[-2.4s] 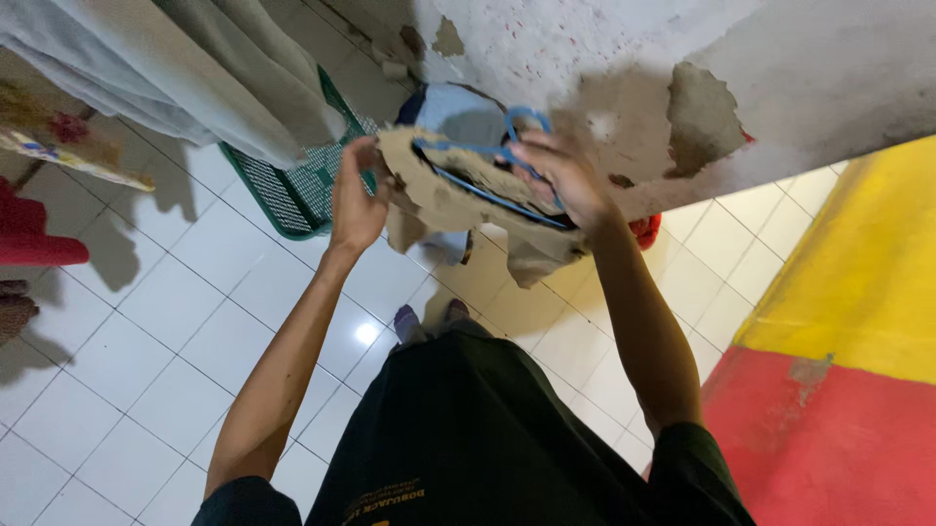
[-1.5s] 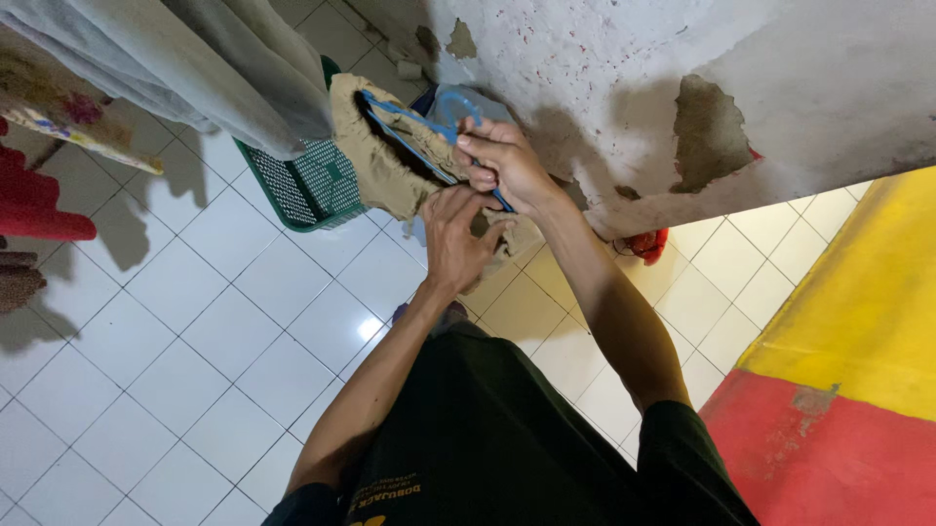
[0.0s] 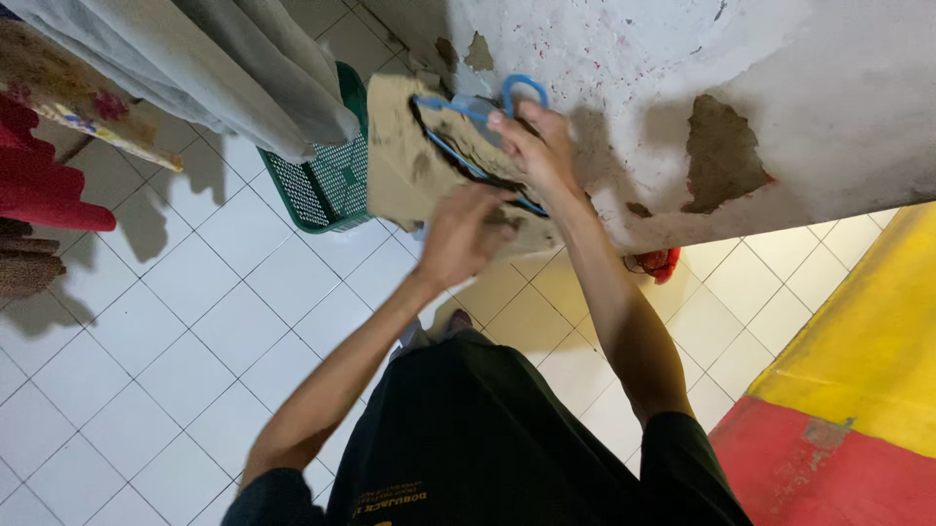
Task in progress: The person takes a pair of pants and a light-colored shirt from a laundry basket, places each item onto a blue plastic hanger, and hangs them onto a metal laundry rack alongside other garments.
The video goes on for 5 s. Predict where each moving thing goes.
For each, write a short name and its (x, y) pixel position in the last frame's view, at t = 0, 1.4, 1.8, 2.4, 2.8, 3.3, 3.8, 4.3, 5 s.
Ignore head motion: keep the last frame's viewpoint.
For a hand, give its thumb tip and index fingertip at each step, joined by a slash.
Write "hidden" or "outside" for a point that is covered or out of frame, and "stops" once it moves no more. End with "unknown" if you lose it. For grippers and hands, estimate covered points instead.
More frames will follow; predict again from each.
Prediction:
khaki pants: (417, 168) (438, 210) (415, 230) (426, 236) (449, 216) (450, 228) (459, 233) (445, 224) (297, 243)
blue plastic hanger: (486, 117) (434, 133) (442, 162) (446, 178) (464, 163) (475, 169) (468, 171) (451, 171) (289, 182)
left hand: (504, 234)/(513, 199) (433, 214)/(441, 216) (398, 222)/(415, 212) (400, 209)/(413, 202) (359, 195)/(368, 167) (380, 209)/(391, 176) (374, 202)/(377, 201) (342, 194)/(341, 190) (207, 218)/(213, 215)
right hand: (492, 119)/(503, 129) (486, 155)/(492, 116) (484, 181)/(491, 173) (467, 187)/(468, 192) (488, 171)/(485, 176) (498, 172)/(492, 178) (486, 175)/(484, 184) (466, 177)/(461, 183) (305, 180)/(303, 186)

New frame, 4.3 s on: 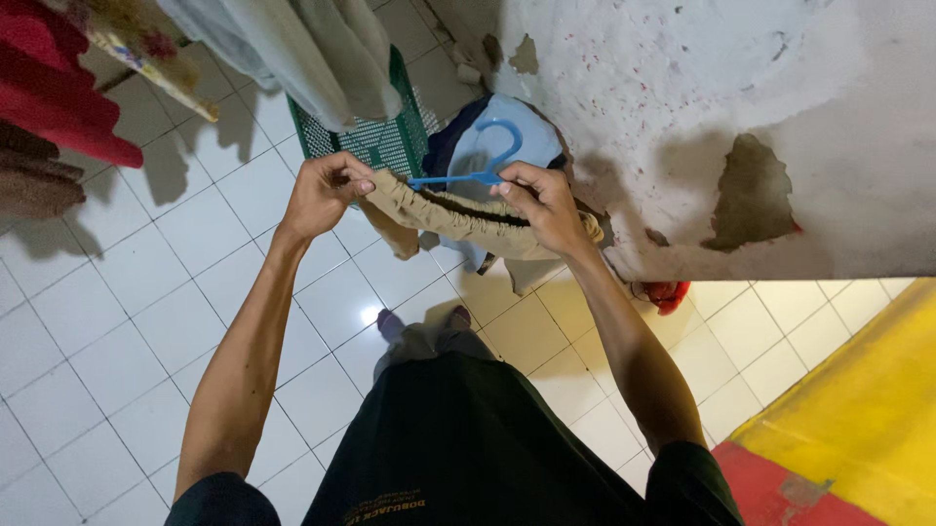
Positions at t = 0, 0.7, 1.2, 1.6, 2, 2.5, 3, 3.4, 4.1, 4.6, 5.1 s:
khaki pants: (471, 228) (390, 225) (304, 221) (289, 230) (289, 223) (291, 223) (244, 207) (238, 210) (234, 240) (249, 191) (205, 91)
blue plastic hanger: (487, 177) (296, 164) (120, 170) (59, 176) (57, 176) (79, 163) outside outside outside outside outside
left hand: (373, 183)/(372, 179) (238, 187)/(245, 186) (88, 213)/(57, 190) (71, 215)/(64, 200) (65, 206)/(48, 188) (64, 202)/(42, 157) (54, 173)/(48, 154) (27, 164)/(15, 154) outside outside outside
right hand: (500, 185)/(494, 190) (342, 165)/(338, 170) (189, 173)/(194, 180) (138, 178)/(145, 185) (134, 175)/(141, 184) (148, 166)/(154, 174) (126, 209)/(57, 151) (185, 204)/(171, 182) (86, 209)/(85, 192) (23, 116)/(26, 112) outside

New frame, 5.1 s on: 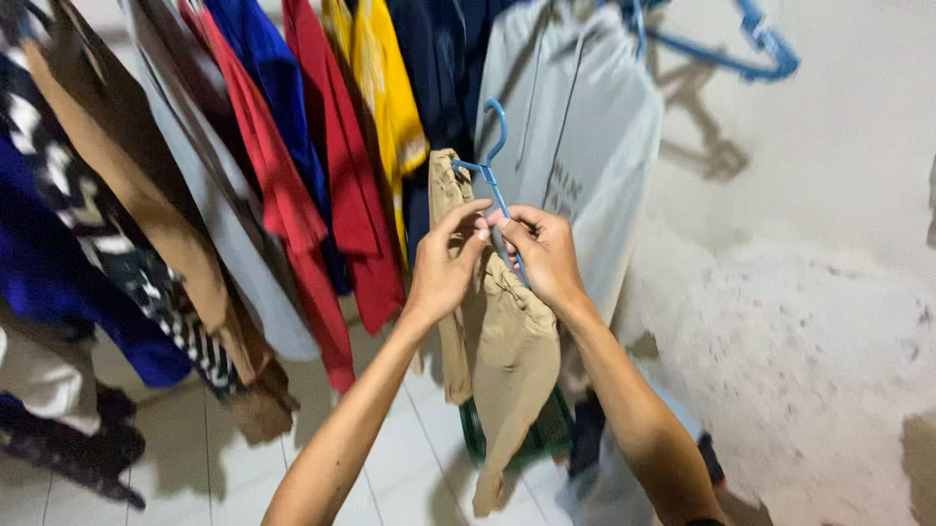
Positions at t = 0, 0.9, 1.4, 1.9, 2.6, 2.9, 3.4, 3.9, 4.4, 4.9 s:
khaki pants: (505, 329) (490, 213) (504, 208) (548, 230) stops
blue plastic hanger: (487, 172) outside (478, 9) (487, 62) stops
left hand: (487, 234)/(486, 204) (503, 80)/(494, 27) (508, 110)/(504, 61) (524, 127)/(532, 73) (578, 307)/(587, 302) (589, 418)/(598, 415) (656, 446)/(663, 438) (692, 387)/(696, 381) (701, 305)/(705, 300) (708, 205)/(708, 199)
right hand: (502, 220)/(489, 225) (506, 23)/(494, 35) (515, 29)/(516, 37) (606, 64)/(607, 46) (601, 296)/(612, 275) (619, 405)/(622, 395) (689, 455)/(686, 451) (708, 397)/(703, 395) (714, 312)/(711, 308) (723, 204)/(724, 196)

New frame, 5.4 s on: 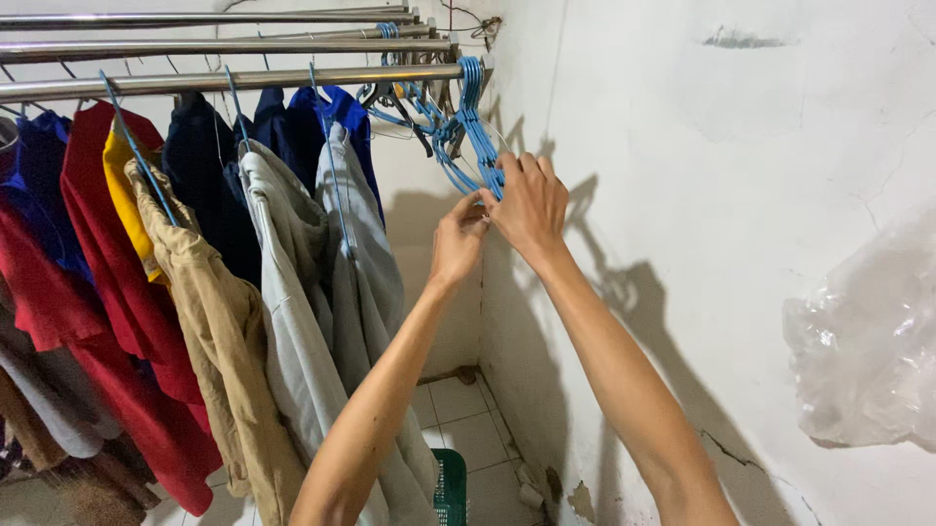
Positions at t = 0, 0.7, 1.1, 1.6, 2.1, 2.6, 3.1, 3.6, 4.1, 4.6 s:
blue plastic hanger: hidden (485, 116) (488, 114) (497, 188) (532, 363) (588, 508) outside outside outside outside
light blue jeans: outside outside outside outside outside outside outside (543, 525) (532, 517) (551, 509)
left hand: (485, 220)/(480, 189) (498, 200)/(482, 155) (497, 178)/(469, 139) (521, 244)/(514, 207) (551, 388)/(548, 376) outside outside outside outside/(487, 522) (524, 515)/(527, 516)
right hand: (483, 192)/(501, 165) (522, 151)/(529, 147) (530, 156)/(535, 152) (553, 247)/(556, 242) (566, 429)/(570, 424) outside outside outside outside outside

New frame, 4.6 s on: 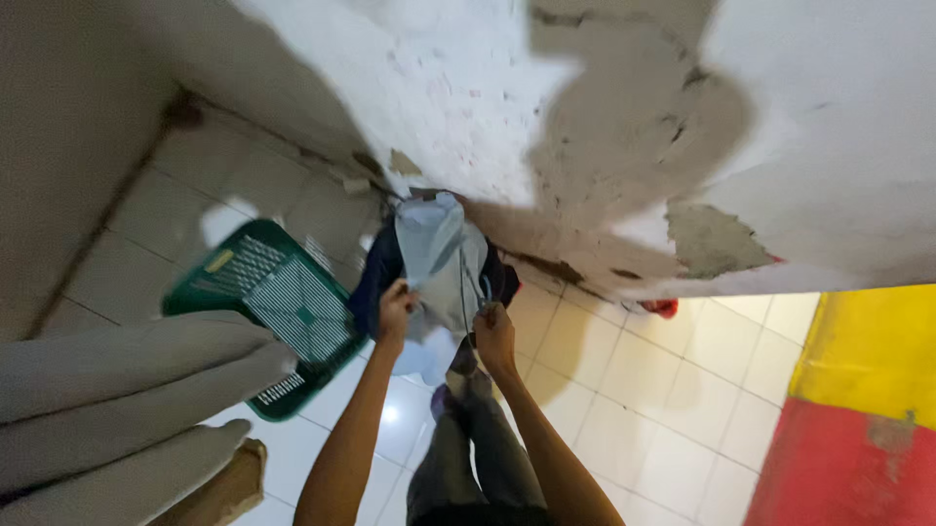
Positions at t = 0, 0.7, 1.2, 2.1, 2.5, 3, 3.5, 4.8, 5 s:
blue plastic hanger: (467, 300) (508, 286) (531, 384) (532, 338) (560, 347) (605, 293) (550, 323) (574, 307) (603, 289)
light blue jeans: (436, 270) (478, 483) outside outside outside hidden hidden outside outside
left hand: (417, 291)/(420, 289) (402, 328)/(427, 328) (415, 304)/(415, 277) (500, 414)/(508, 393) (461, 377)/(441, 339) (533, 396)/(522, 383) (510, 415)/(501, 401) (374, 382)/(344, 347) (354, 406)/(327, 365)
right hand: (478, 315)/(479, 312) (478, 315)/(483, 308) (525, 404)/(525, 412) (510, 352)/(498, 346) (542, 390)/(537, 368) (592, 331)/(570, 312) (537, 352)/(517, 339) (589, 335)/(586, 337) (573, 366)/(584, 304)

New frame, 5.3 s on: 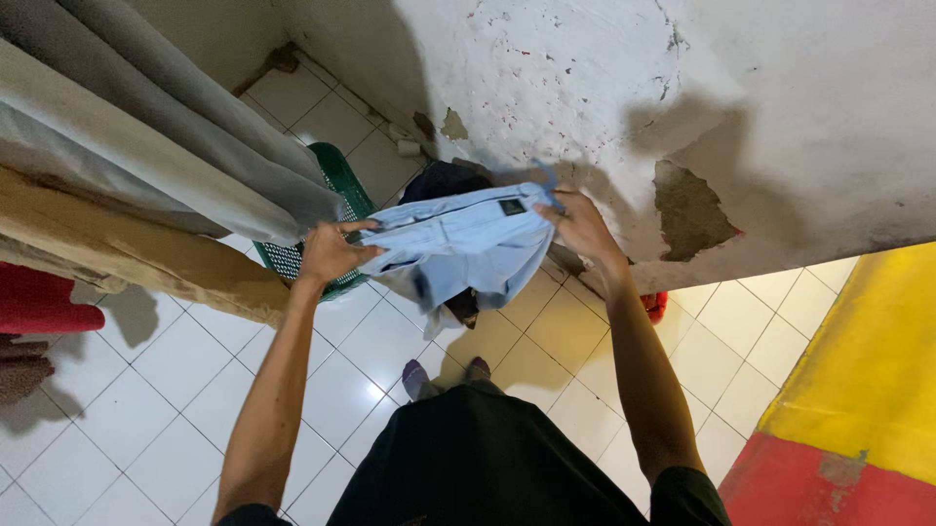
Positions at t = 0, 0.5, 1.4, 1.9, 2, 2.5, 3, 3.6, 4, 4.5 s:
blue plastic hanger: (551, 181) (580, 175) (601, 167) (537, 170) (522, 173) (555, 133) (467, 204) (511, 212) (534, 210) (566, 193)
light blue jeans: (465, 245) (464, 236) (461, 246) (469, 258) (480, 258) (476, 228) (441, 255) (459, 240) (471, 241) (486, 228)
left hand: (378, 255)/(375, 231) (383, 224)/(376, 198) (362, 230)/(340, 217) (399, 277)/(416, 233) (450, 284)/(467, 224) (471, 253)/(461, 245) (454, 246)/(449, 228) (421, 231)/(422, 207) (436, 222)/(421, 164) (435, 209)/(441, 170)
right hand: (539, 209)/(535, 213) (562, 197)/(568, 210) (594, 196)/(590, 197) (547, 213)/(538, 213) (535, 213)/(524, 210) (537, 159)/(545, 134) (461, 248)/(470, 225) (498, 244)/(502, 224) (528, 233)/(536, 224) (550, 223)/(548, 209)

